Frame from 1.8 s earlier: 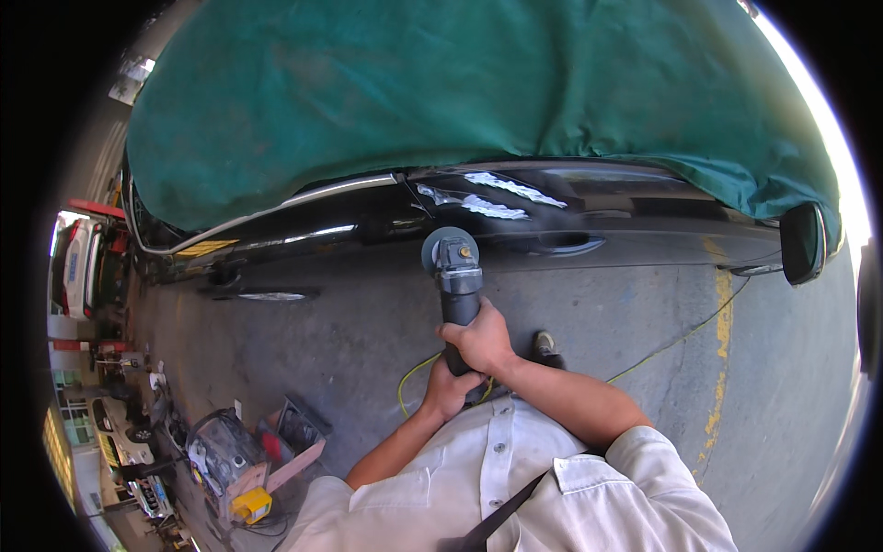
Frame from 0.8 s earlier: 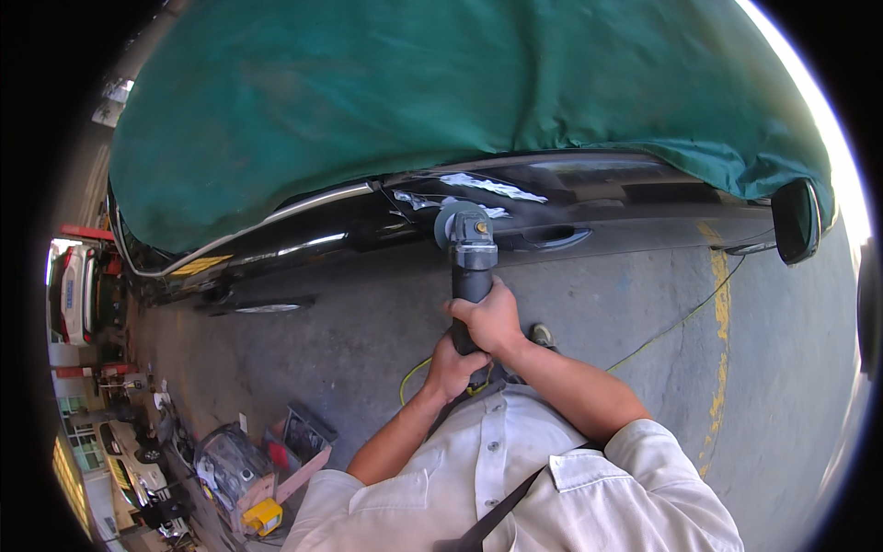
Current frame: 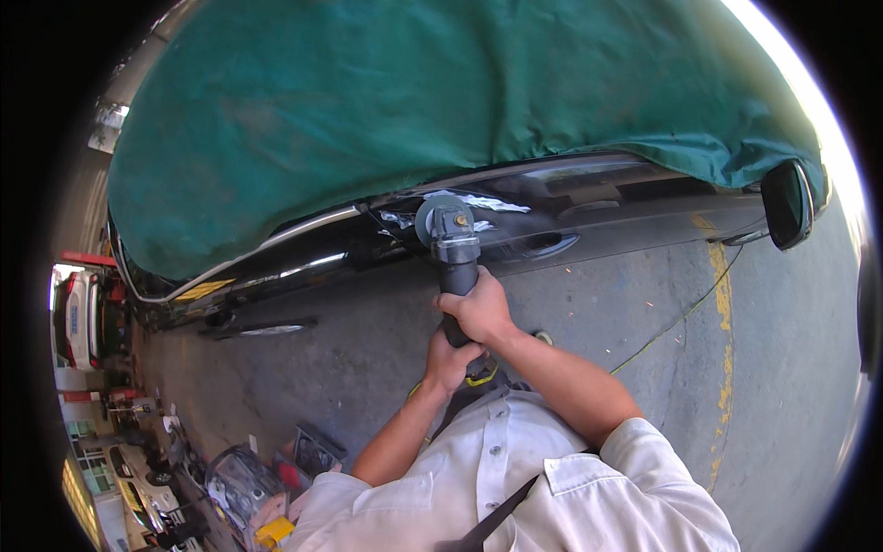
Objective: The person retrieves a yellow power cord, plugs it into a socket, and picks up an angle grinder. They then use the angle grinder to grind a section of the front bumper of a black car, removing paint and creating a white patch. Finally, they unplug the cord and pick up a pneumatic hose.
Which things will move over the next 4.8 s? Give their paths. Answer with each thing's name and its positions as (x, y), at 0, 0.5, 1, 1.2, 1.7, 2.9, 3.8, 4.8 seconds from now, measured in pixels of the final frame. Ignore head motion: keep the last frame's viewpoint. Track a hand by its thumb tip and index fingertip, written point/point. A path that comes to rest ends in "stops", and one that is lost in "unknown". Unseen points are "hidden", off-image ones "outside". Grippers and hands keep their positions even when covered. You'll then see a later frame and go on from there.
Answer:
black angle grinder: (455, 254) (462, 252) (460, 249) (453, 248) (468, 255) (490, 257) (500, 259) (496, 263)
left hand: (480, 341)/(479, 329) (486, 341)/(485, 325) (484, 338)/(484, 324) (481, 335)/(480, 321) (493, 344)/(491, 328) (500, 349)/(498, 332) stops
right hand: (439, 299)/(462, 281) (445, 297)/(470, 279) (444, 294)/(468, 277) (439, 293)/(463, 276) (453, 298)/(476, 281) (467, 297)/(488, 284) (477, 296)/(495, 286) (473, 300)/(493, 288)

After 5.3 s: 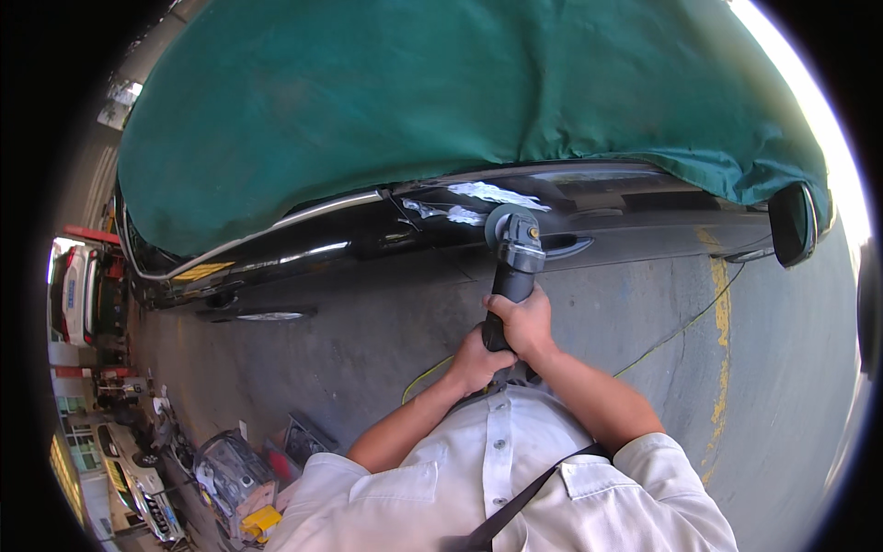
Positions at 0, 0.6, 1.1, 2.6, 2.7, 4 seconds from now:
black angle grinder: (517, 265) (464, 288) (464, 288) (477, 316) (474, 319) (549, 482)
yellow power cord: (417, 378) (417, 378) (417, 378) (417, 378) (417, 378) (647, 526)
left hand: (512, 356)/(509, 336) (474, 372)/(475, 355) (476, 369)/(473, 351) (519, 395)/(482, 368) (520, 402)/(479, 375) (660, 524)/(667, 501)
right hand: (491, 298)/(509, 289) (443, 325)/(463, 312) (443, 324)/(463, 309) (463, 343)/(466, 330) (461, 347)/(464, 334) (535, 516)/(553, 512)

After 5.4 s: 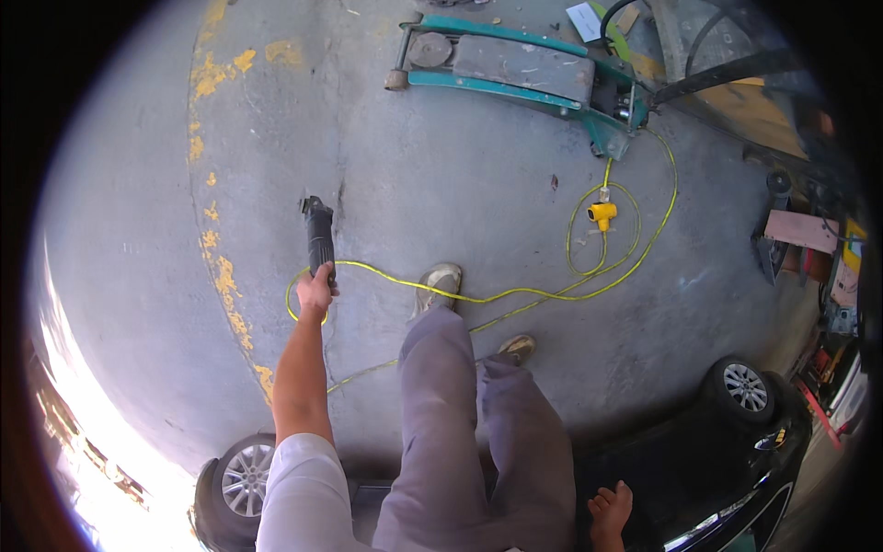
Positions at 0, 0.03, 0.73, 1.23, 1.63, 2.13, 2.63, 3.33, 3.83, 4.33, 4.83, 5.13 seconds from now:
black angle grinder: (319, 237) (324, 234) (393, 319) stops
left hand: (330, 263)/(331, 279) (334, 260)/(334, 276) (383, 300)/(367, 289) (396, 274)/(384, 261) (747, 298)/(739, 279) (809, 260)/(803, 252) (817, 319)/(817, 309) (802, 306)/(805, 289) (801, 318)/(804, 296) (801, 322)/(802, 313) (802, 328)/(798, 315) (826, 338)/(828, 323)
right hand: (620, 483)/(615, 481) (621, 483)/(617, 482) (586, 486)/(603, 473) (678, 477)/(692, 459) (739, 446)/(739, 435) (778, 413)/(773, 407) (780, 409)/(775, 405) (757, 412)/(748, 411) (765, 406)/(761, 401) (797, 405)/(794, 401) (837, 375)/(835, 373) (838, 368)/(837, 364)

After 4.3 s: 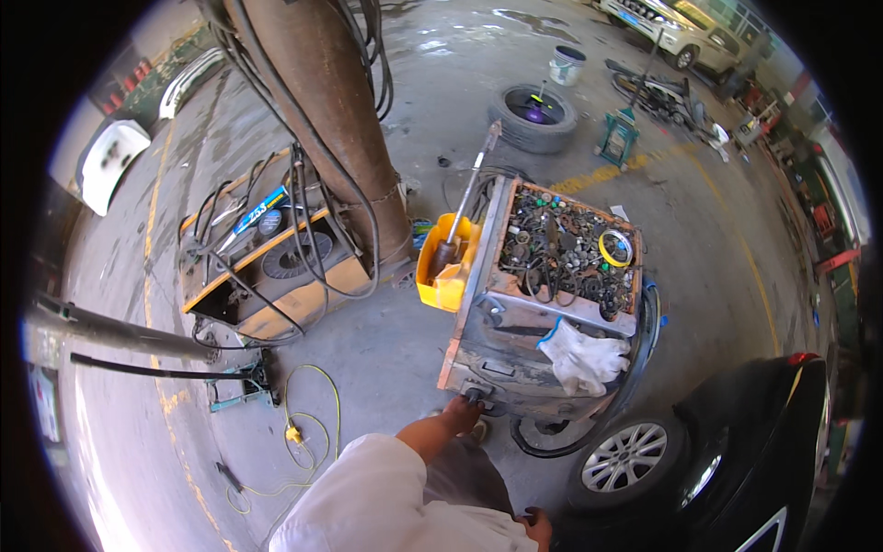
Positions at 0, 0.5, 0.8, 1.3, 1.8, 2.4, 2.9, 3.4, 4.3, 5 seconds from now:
black cable with green plug: (476, 177) (476, 177) (476, 177) (476, 177) (476, 177) (476, 177) (490, 218) (567, 114) (550, 95) (540, 81)
left hand: (470, 423)/(477, 408) (454, 434)/(464, 417) (447, 437)/(445, 416) (465, 425)/(462, 413) (624, 317)/(623, 305) (581, 210)/(568, 216) (495, 222)/(490, 236) (565, 126)/(576, 138) (520, 192)/(529, 190) (547, 154)/(543, 161)
right hand: (518, 519)/(527, 512) (588, 450)/(596, 442) (643, 411)/(645, 404) (674, 353)/(669, 354) (687, 309)/(684, 312) (688, 245)/(685, 249) (646, 163)/(644, 169) (569, 90)/(570, 102) (567, 12)/(559, 13) (568, 6)/(551, 7)

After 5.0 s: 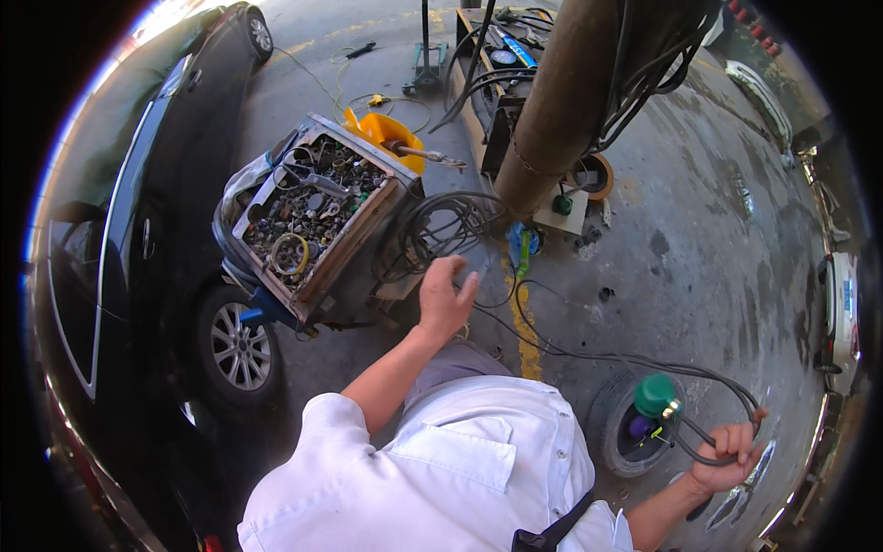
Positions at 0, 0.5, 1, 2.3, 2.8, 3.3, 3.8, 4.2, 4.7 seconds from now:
black cable with green plug: (635, 363) (631, 375) (673, 521) (729, 504) (805, 237) (799, 225) (819, 174) (767, 85) (686, 18)
left hand: (475, 277)/(463, 264) (420, 241)/(410, 243) (408, 233)/(394, 236) unknown

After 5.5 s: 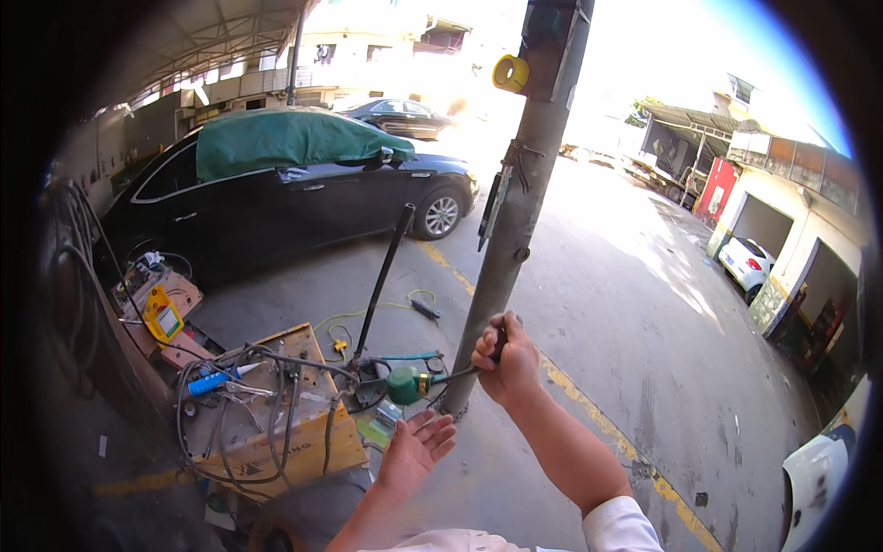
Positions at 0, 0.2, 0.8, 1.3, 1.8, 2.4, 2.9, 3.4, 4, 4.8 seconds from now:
black cable with green plug: (408, 385) (459, 351) (464, 263) (429, 256) (462, 239) (517, 0) (516, 5) (524, 9) (534, 103) (534, 103)
left hand: (396, 421)/(429, 419) (426, 359)/(450, 366) (484, 272)/(464, 266) (473, 255)/(422, 242) (505, 238)/(466, 203) outside outside outside (541, 85)/(525, 63) outside
right hand: (514, 313)/(496, 322) (512, 330)/(500, 341) (499, 270)/(477, 270) (455, 274)/(443, 230) (481, 215)/(479, 214) (554, 136)/(555, 135) (550, 141)/(553, 137) (554, 146)/(554, 141) (558, 143)/(564, 139) (434, 501)/(420, 498)

